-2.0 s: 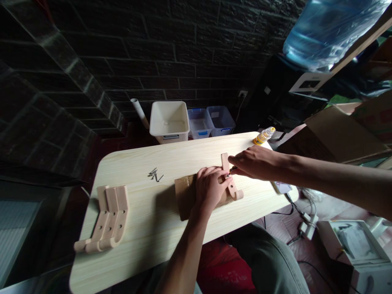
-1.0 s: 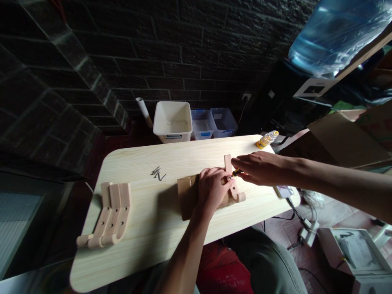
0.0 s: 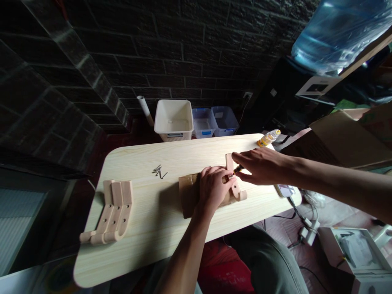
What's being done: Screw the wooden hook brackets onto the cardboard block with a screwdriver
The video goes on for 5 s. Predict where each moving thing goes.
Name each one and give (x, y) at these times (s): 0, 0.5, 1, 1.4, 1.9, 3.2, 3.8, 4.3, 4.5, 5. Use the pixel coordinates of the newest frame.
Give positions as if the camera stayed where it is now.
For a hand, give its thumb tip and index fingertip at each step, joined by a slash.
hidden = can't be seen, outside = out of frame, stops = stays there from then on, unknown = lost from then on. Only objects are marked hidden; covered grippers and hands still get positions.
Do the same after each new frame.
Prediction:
yellow and black screwdriver: (238, 168) (239, 169) (239, 170) (239, 168) (238, 169) (235, 169) (238, 162) (245, 158) (245, 162) (243, 164)
right hand: (237, 172)/(240, 166) (237, 171)/(243, 167) (238, 171)/(243, 168) (238, 171)/(242, 168) (239, 171)/(240, 168) (235, 166)/(233, 165) (244, 158)/(233, 152) (242, 162)/(235, 153) (244, 165)/(239, 156) (249, 166)/(242, 159)

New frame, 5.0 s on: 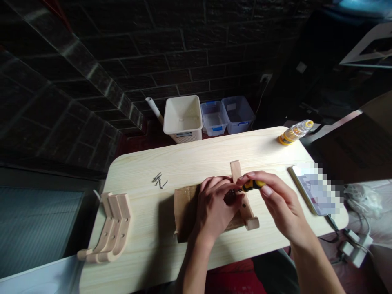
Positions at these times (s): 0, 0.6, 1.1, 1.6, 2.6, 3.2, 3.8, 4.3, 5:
right hand: (261, 189)/(249, 179) (261, 190)/(250, 185) (253, 191)/(245, 186) (251, 190)/(245, 180) (250, 192)/(248, 179) (252, 189)/(243, 179) (252, 192)/(247, 184) (253, 193)/(253, 186) (257, 192)/(253, 187)

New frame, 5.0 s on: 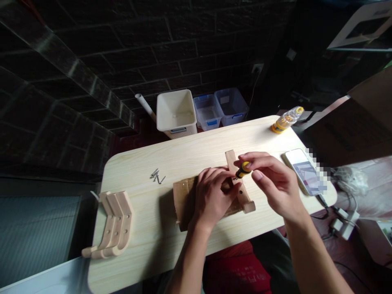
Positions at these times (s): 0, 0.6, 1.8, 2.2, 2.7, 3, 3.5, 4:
right hand: (250, 175)/(246, 171) (250, 173)/(247, 166) (243, 178)/(245, 170) (246, 176)/(244, 169) (247, 177)/(243, 170) (242, 182)/(240, 174) (241, 178)/(241, 171) (244, 181)/(242, 175)

